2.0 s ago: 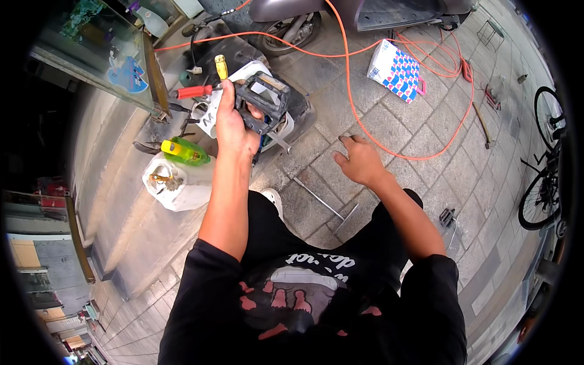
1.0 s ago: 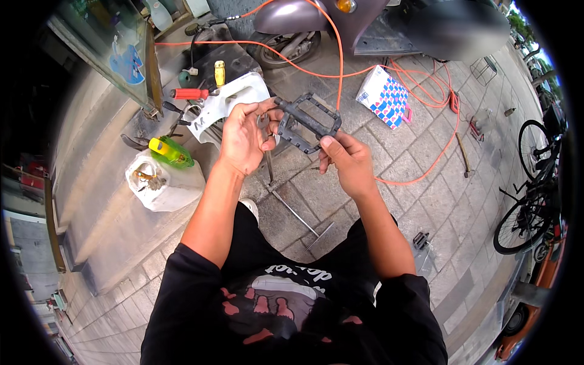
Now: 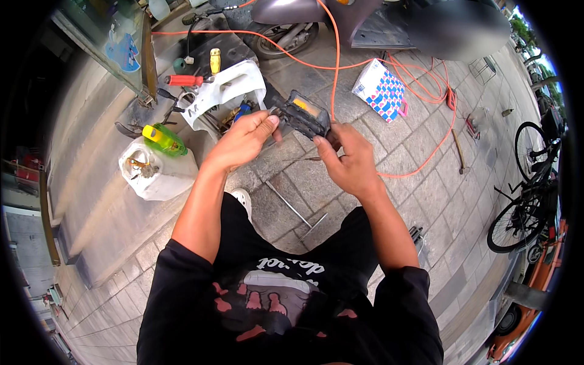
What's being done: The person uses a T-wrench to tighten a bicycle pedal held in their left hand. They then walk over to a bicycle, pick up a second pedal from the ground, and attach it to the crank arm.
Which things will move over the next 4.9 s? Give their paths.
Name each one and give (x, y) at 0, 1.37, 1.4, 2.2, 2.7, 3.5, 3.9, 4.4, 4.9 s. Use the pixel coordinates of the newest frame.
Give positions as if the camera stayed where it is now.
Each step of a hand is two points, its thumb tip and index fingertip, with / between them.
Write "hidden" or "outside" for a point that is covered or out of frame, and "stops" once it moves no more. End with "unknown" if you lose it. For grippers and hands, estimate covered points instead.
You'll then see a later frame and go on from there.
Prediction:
black bicycle pedal: (305, 115) (302, 117) (301, 117) (258, 123) (223, 117) (216, 119) (211, 112) (222, 113) (233, 118)
chrome T-handle socket wrench: (290, 206) (290, 206) (290, 206) (290, 206) (290, 206) (294, 183) (342, 123) (326, 155) (334, 154)
steel combination spanner: hidden (268, 111) (267, 112) (238, 161) (235, 160) (233, 162) (227, 156) (228, 158) (229, 160)
left hand: (279, 120)/(279, 134) (268, 94)/(280, 101) (267, 93)/(280, 100) (240, 88)/(255, 91) (204, 94)/(220, 95) (203, 99)/(214, 108) (198, 96)/(208, 99) (209, 94)/(217, 104) (215, 96)/(224, 111)
right hand: (319, 143)/(327, 127) (320, 145)/(324, 122) (319, 145)/(323, 122) (291, 143)/(280, 125) (302, 203)/(293, 197) (305, 186)/(309, 189) (386, 171)/(383, 171) (386, 196)/(391, 186) (399, 194)/(403, 183)

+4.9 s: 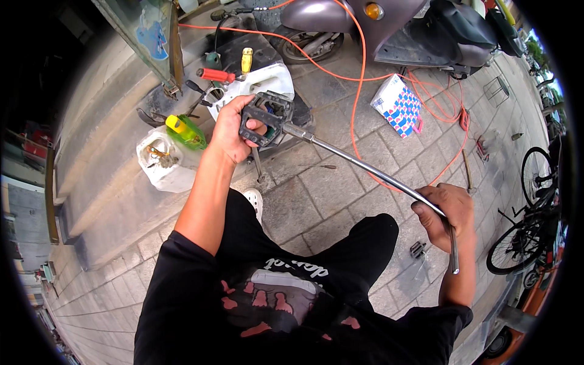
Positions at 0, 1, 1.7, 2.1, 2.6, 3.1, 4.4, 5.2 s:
black bicycle pedal: (266, 119) (293, 120) (269, 139) (275, 137) (284, 128) (277, 129) (307, 162) (351, 147)
chrome T-handle socket wrench: (363, 165) (380, 157) (352, 166) (362, 163) (367, 167) (355, 170) (350, 193) (327, 189)
steel combination spanner: (256, 160) (263, 157) (242, 173) (247, 168) (251, 169) (255, 172) (281, 194) (332, 120)
left hand: (249, 95)/(257, 111) (270, 95)/(282, 109) (235, 112)/(264, 124) (249, 116)/(258, 121) (267, 106)/(276, 112) (259, 114)/(271, 117) (306, 135)/(313, 138) (333, 126)/(334, 119)
right hand: (418, 207)/(423, 198) (451, 163)/(442, 172) (415, 162)/(409, 181) (425, 162)/(419, 178) (415, 176)/(404, 190) (401, 175)/(395, 188) (402, 178)/(395, 191) (352, 172)/(358, 171)

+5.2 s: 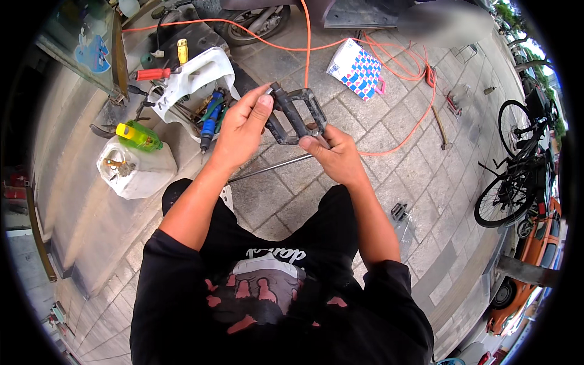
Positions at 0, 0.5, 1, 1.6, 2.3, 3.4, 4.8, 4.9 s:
black bicycle pedal: (295, 116) (306, 113) (309, 111) (294, 111) (286, 115) (281, 113) (233, 97) (234, 98)
chrome T-handle socket wrench: (276, 165) (276, 159) (296, 194) (271, 160) (267, 166) (268, 161) (329, 132) (330, 132)
steel combination spanner: (268, 92) (279, 100) (276, 100) (265, 96) (255, 105) (247, 105) (216, 144) (216, 145)
left hand: (268, 99)/(272, 91) (271, 104)/(279, 94) (272, 96)/(282, 85) (258, 87)/(273, 97) (282, 102)/(271, 103) (268, 104)/(264, 100) (228, 84)/(230, 88) (229, 84)/(231, 89)
right hand: (300, 142)/(309, 140) (318, 133)/(329, 140) (330, 115)/(333, 126) (310, 124)/(329, 136) (299, 130)/(312, 133) (295, 134)/(307, 127) (397, 176)/(401, 177) (397, 177)/(403, 177)

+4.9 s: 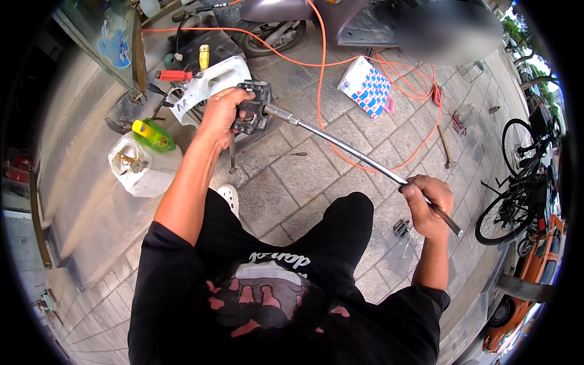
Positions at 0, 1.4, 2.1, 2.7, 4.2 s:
black bicycle pedal: (252, 107) (251, 103) (268, 107) (264, 112) (272, 135)
chrome T-handle socket wrench: (342, 145) (347, 137) (346, 142) (354, 143) (293, 187)
steel combination spanner: (232, 151) hidden hidden hidden (241, 175)
left hand: (249, 94)/(250, 98) (240, 87)/(240, 92) (255, 96)/(250, 98) (251, 96)/(248, 99) (271, 119)/(266, 121)
right hand: (403, 189)/(408, 190) (428, 149)/(416, 164) (401, 153)/(395, 164) (410, 149)/(404, 159) (296, 147)/(289, 143)

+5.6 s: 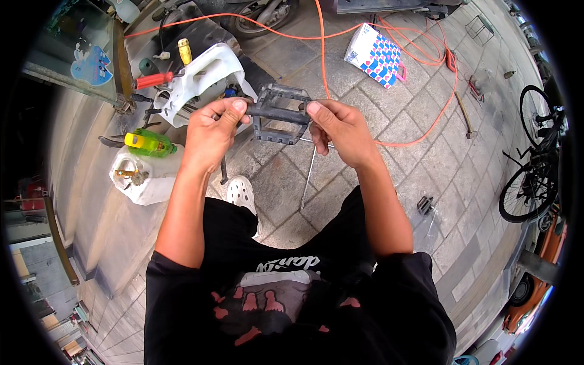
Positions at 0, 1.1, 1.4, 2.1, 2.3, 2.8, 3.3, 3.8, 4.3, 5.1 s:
black bicycle pedal: (280, 114) (286, 108) (275, 88) (268, 82) (269, 85) (270, 94) (154, 91) (107, 161) (98, 154) (97, 148)
steel combination spanner: (224, 164) (228, 160) (225, 152) (223, 145) (225, 147) (223, 150) (177, 165) (154, 198) (148, 193) (143, 188)
small brown-handled screwdriver: (295, 122) (295, 122) (295, 122) (295, 122) (295, 122) (305, 119) (309, 118) (315, 127) (278, 29) (141, 64)
left hand: (242, 101)/(247, 105) (244, 91)/(252, 94) (230, 84)/(240, 85) (223, 78)/(233, 79) (223, 79)/(233, 79) (223, 80)/(231, 83) (127, 124)/(140, 120) (102, 184)/(107, 175) (104, 181)/(105, 174) (99, 178)/(103, 172)
right hand: (312, 114)/(308, 115) (330, 105)/(333, 93) (333, 150)/(322, 144) (330, 123)/(314, 126) (310, 110)/(305, 89) (314, 104)/(303, 96) (316, 120)/(316, 115) (321, 131)/(319, 125) (281, 17)/(277, 14) (124, 61)/(136, 55)

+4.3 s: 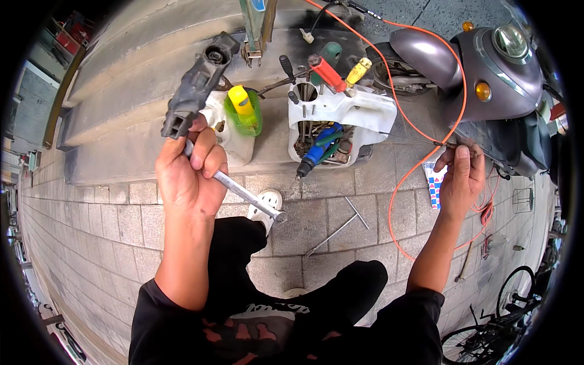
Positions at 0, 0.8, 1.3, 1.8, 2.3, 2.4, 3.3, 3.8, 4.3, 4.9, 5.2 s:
black bicycle pedal: (199, 85) (200, 75) (212, 75) (285, 81) (357, 106) (368, 112) (401, 145) (401, 149) (405, 149) (420, 218) (408, 234)
chrome T-handle socket wrench: (333, 234) (333, 234) (333, 234) (333, 234) (333, 234) (333, 234) (330, 223) (341, 217) (362, 204) (393, 207) (416, 208)
steel combination spanner: (233, 186) (231, 177) (236, 177) (269, 184) (297, 199) (304, 199) (367, 202) (368, 203) (370, 200) hidden hidden
small brown-handled screwdriver: (445, 145) (321, 41) (308, 50) hidden hidden hidden hidden hidden hidden hidden hidden
left hand: (181, 123)/(189, 116) (172, 110)/(186, 109) (180, 108)/(191, 99) (235, 97)/(250, 103) (298, 93)/(316, 117) (306, 88)/(329, 117) (394, 127)/(403, 141) (399, 129)/(402, 150) (403, 131)/(404, 151) (417, 201)/(411, 210) (403, 223)/(400, 226)
right hand: (461, 148)/(457, 137) (319, 23)/(326, 28) (305, 50)/(308, 48) (337, 54)/(329, 50) (389, 145)/(398, 108) (410, 144)/(409, 110) (312, 240)/(313, 241) (329, 225)/(321, 229) (347, 220)/(339, 224) (391, 222)/(385, 222) (430, 220)/(425, 232)

